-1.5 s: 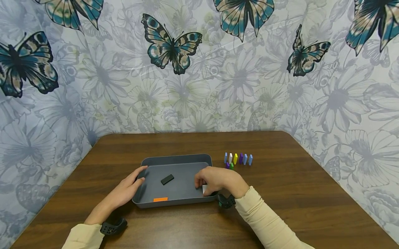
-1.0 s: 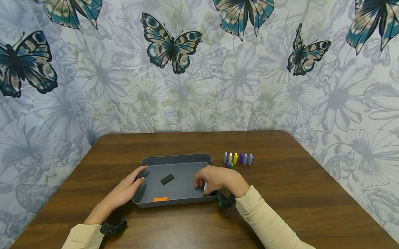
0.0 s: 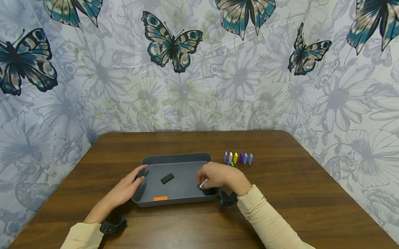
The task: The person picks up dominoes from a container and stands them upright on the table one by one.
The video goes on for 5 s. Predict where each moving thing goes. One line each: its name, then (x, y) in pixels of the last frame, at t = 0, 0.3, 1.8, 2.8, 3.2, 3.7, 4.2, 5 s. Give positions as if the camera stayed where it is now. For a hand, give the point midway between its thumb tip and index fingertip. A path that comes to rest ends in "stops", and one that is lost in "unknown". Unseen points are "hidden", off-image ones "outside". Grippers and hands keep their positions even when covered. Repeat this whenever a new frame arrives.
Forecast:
white domino: (204, 183) (205, 177) (218, 158) (234, 153) (235, 154) (237, 152) (241, 155) (241, 159)
right hand: (201, 188) (201, 182) (215, 161) (231, 155) (234, 154) (238, 151) (241, 154) (243, 159)

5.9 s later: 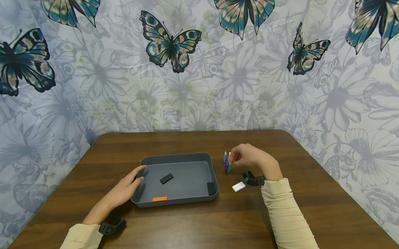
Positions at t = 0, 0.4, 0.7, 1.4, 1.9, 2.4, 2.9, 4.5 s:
white domino: (239, 187) (239, 187) (239, 187) (237, 186) (236, 180) (239, 169) (239, 172) (237, 167)
right hand: (234, 165) (235, 172) (234, 177) (233, 190) (235, 183) (238, 172) (238, 172) (231, 168)

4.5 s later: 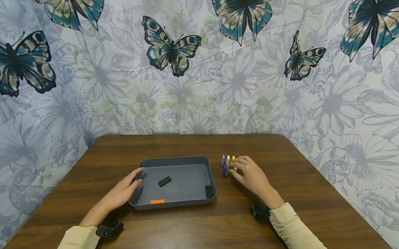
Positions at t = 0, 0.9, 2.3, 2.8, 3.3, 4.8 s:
right hand: (229, 170) (230, 172) (221, 166) (193, 176) (160, 199) (160, 203)

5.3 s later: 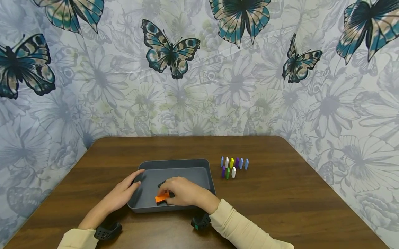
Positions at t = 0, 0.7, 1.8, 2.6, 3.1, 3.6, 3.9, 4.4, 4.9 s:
orange domino: (162, 198) (175, 179) (207, 160) (235, 157) (241, 167) (239, 170) stops
right hand: (160, 200) (170, 183) (205, 163) (234, 158) (241, 168) (240, 171) (240, 173) (239, 169) (223, 158)

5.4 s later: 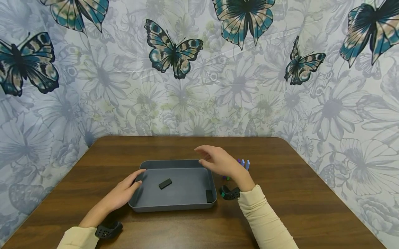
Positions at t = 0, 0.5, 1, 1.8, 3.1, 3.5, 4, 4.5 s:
black domino: (165, 184) (165, 184) (165, 184) (165, 187) (189, 163) (202, 158) (218, 155) (237, 155)
right hand: (197, 158) (176, 168) (165, 181) (163, 188) (188, 167) (201, 160) (218, 155) (237, 156)

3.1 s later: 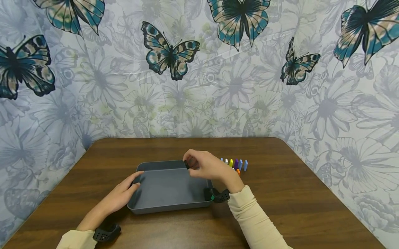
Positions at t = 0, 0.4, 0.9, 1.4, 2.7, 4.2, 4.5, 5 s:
black domino: (187, 164) (200, 158) (216, 156) (234, 155) (242, 174) stops
right hand: (186, 168) (199, 161) (215, 156) (235, 156) (245, 175) (220, 167) (213, 173) (204, 183)

